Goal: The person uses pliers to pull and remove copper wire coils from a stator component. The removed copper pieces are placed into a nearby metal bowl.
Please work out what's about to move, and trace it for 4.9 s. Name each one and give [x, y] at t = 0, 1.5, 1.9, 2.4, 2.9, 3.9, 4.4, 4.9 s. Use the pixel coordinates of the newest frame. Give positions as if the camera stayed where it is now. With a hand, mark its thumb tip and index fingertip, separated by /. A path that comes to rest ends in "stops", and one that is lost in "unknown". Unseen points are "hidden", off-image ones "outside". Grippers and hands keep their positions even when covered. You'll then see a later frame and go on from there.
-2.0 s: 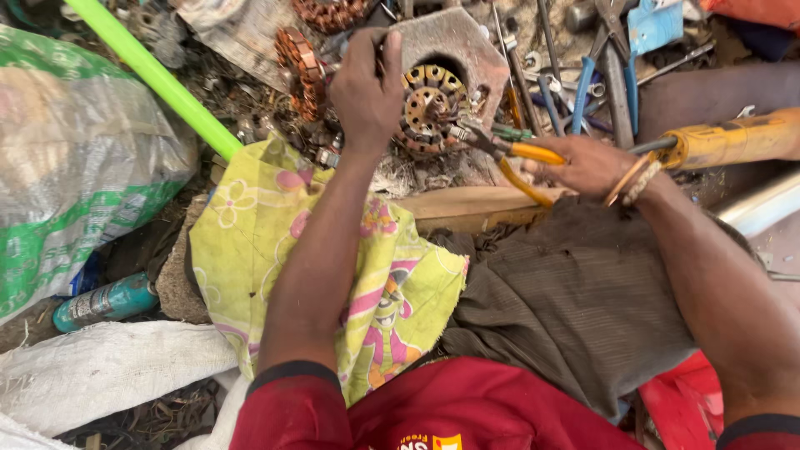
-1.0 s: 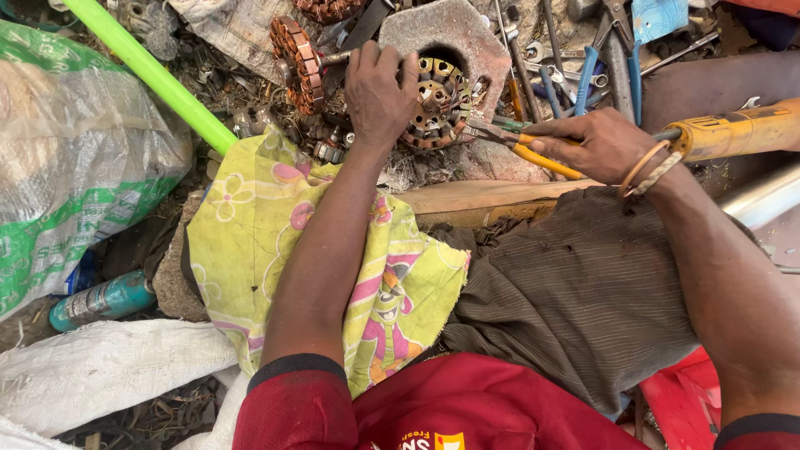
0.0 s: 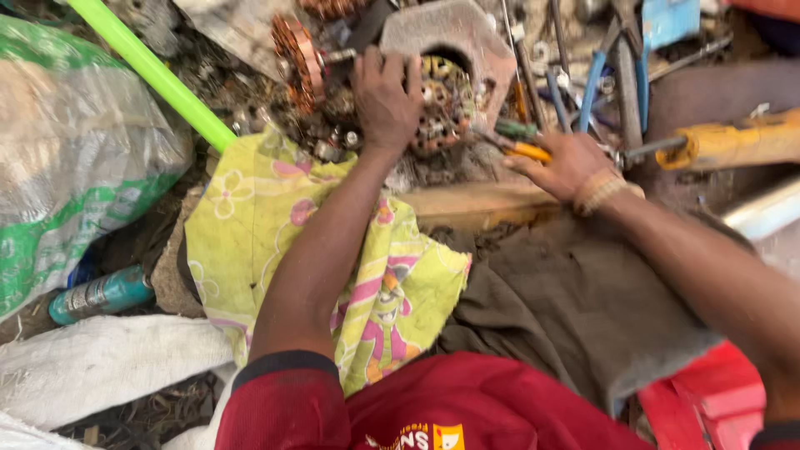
yellow-handled pliers: [512, 146] [511, 149] [500, 137] [532, 138] [500, 153] [537, 104] [536, 101] [517, 114]
left hand: [413, 63]/[400, 71] [406, 70]/[396, 74] [407, 66]/[396, 74] [422, 69]/[414, 68] [405, 109]/[400, 109] unknown
right hand: [505, 165]/[531, 152] [512, 174]/[505, 176] [539, 161]/[528, 143] [537, 159]/[544, 131] [511, 170]/[502, 159] [542, 114]/[542, 118] [541, 114]/[540, 119] [522, 129]/[519, 130]

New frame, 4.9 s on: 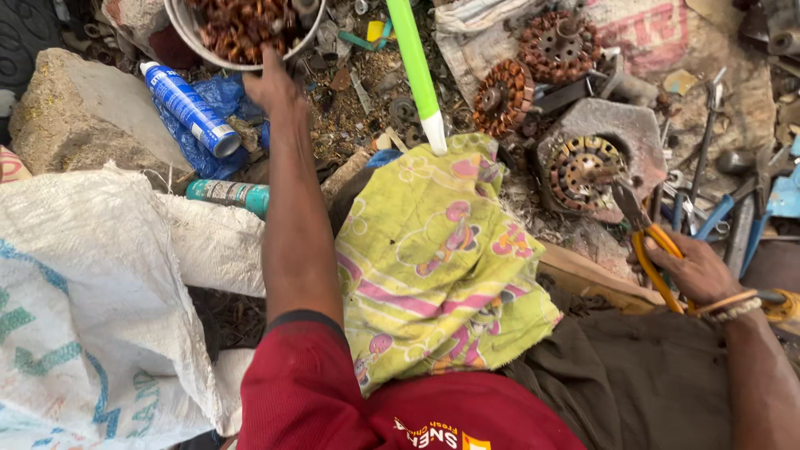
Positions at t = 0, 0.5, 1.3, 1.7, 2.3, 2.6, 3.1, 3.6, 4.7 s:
yellow-handled pliers: [645, 231] [643, 234] [773, 213] [767, 217] [711, 235] [657, 245] [624, 252] [638, 241] [628, 243]
metal bowl of copper scraps: [245, 13] [239, 79] [272, 76] stops
left hand: [267, 46]/[259, 53] [269, 140]/[260, 137] unknown
right hand: [647, 246]/[637, 246] [647, 249]/[644, 239] [769, 230]/[769, 221] [764, 230]/[763, 223] [706, 253]/[705, 248] [659, 264]/[657, 259] [629, 269]/[629, 256] [649, 255]/[648, 246] [610, 257]/[630, 250]

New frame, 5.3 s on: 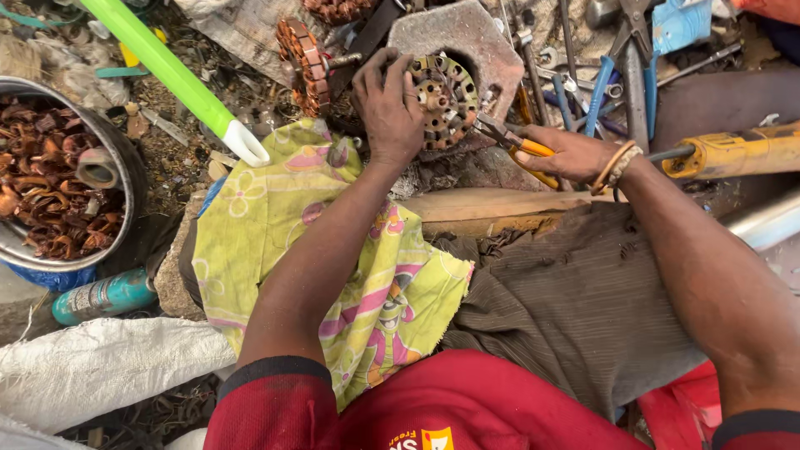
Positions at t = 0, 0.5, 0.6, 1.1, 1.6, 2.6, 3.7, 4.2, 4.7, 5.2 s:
yellow-handled pliers: [518, 144] [517, 148] [515, 141] [518, 148] [539, 125] [520, 140] [517, 133] [520, 139] [517, 145] [532, 117]
left hand: [407, 81]/[408, 62] [413, 85]/[409, 63] [410, 88]/[407, 67] [412, 86]/[409, 66] [433, 77]/[430, 59] [408, 58]/[397, 69] [397, 60]/[388, 71] [395, 61]/[388, 73] [394, 62]/[387, 69] [421, 61]/[434, 25]
right hand: [517, 162]/[520, 145] [508, 159]/[529, 158] [508, 159]/[529, 169] [519, 174]/[525, 165] [533, 144]/[544, 119] [526, 162]/[540, 145] [496, 159]/[528, 129] [517, 153]/[534, 162] [519, 166]/[522, 159] [528, 149]/[533, 138]

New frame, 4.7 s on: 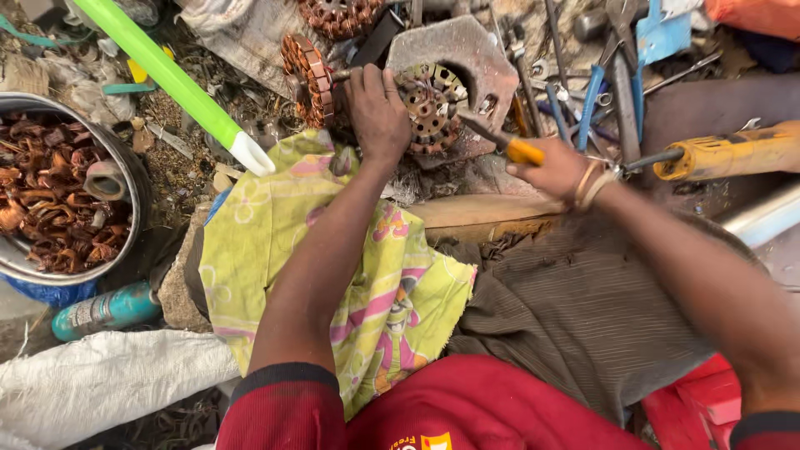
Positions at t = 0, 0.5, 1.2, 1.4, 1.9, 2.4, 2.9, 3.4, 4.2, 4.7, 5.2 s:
yellow-handled pliers: [508, 145] [520, 116] [523, 138] [626, 69] [675, 39] [670, 49] [678, 56] [604, 64] [509, 139] [504, 144] [505, 146]
left hand: [386, 69]/[380, 77] [411, 66]/[422, 31] [424, 58]/[427, 41] [473, 99]/[474, 91] [504, 107]/[496, 106] [519, 112]/[511, 102] [499, 107]/[489, 108] [441, 79]/[435, 55] [408, 65]/[385, 76] [402, 71]/[384, 79] [404, 76]/[392, 82]
right hand: [510, 165]/[513, 159] [518, 146]/[522, 137] [532, 154]/[526, 133] [613, 77]/[606, 62] [672, 31]/[655, 6] [664, 32]/[648, 15] [693, 23]/[655, 25] [588, 80]/[582, 72] [510, 156]/[514, 134] [504, 161]/[535, 147] [495, 171]/[532, 144]

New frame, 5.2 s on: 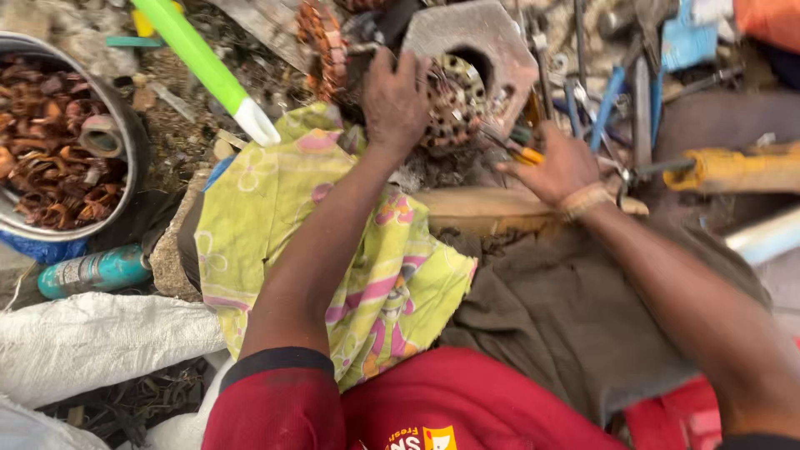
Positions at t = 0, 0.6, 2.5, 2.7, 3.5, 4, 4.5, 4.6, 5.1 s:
yellow-handled pliers: [515, 149] [519, 142] [576, 132] [584, 132] [538, 146] [535, 151] [536, 151] [530, 143] [538, 147]
round slotted stator core: [448, 101] [441, 100] [465, 149] [465, 149] [459, 113] [462, 111] [464, 110] stops
left hand: [423, 69]/[410, 74] [419, 64]/[406, 72] outside [319, 89]/[302, 90] [437, 70]/[422, 70] [443, 71]/[432, 75] [444, 70]/[433, 67] stops
right hand: [503, 172]/[542, 149] [515, 161]/[537, 157] [585, 159]/[558, 144] [572, 156]/[577, 138] [537, 159]/[550, 150] [516, 166]/[556, 142] [520, 172]/[557, 138] [524, 182]/[545, 141] [532, 161]/[540, 184]

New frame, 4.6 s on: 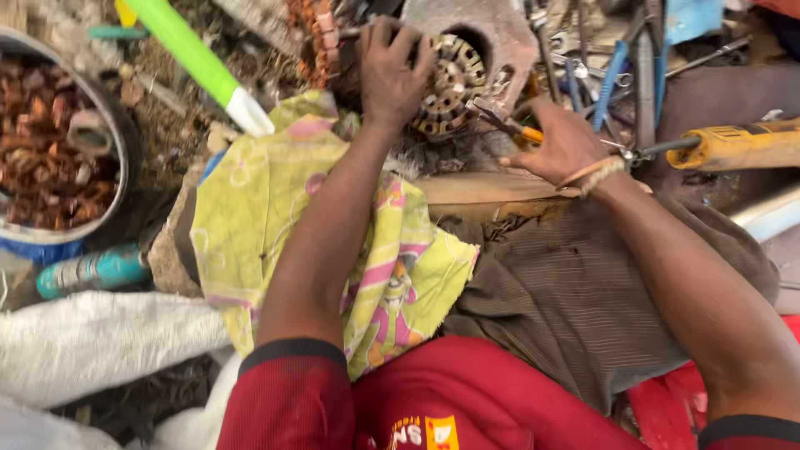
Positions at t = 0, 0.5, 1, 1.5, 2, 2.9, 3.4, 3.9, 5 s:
yellow-handled pliers: [515, 129] [524, 132] [508, 131] [521, 145] [516, 149] [506, 141] [514, 144] [518, 145] [525, 133]
round slotted stator core: [446, 85] [446, 88] [438, 91] [430, 76] [447, 90] [446, 99] [447, 100] [447, 102] [467, 121]
left hand: [426, 55]/[416, 51] [423, 50]/[415, 50] [420, 50]/[413, 51] [501, 89]/[488, 87] [443, 44]/[419, 49] [431, 55]/[412, 59] [430, 54]/[412, 62] [431, 53]/[413, 62] [477, 82]/[464, 88]
right hand: [509, 168]/[531, 126] [517, 147]/[526, 171] [538, 143]/[535, 126] [521, 163]/[511, 150] [522, 165]/[520, 147] [503, 168]/[516, 144] [513, 179]/[521, 163] [535, 150]/[538, 147] [520, 159]/[515, 163]

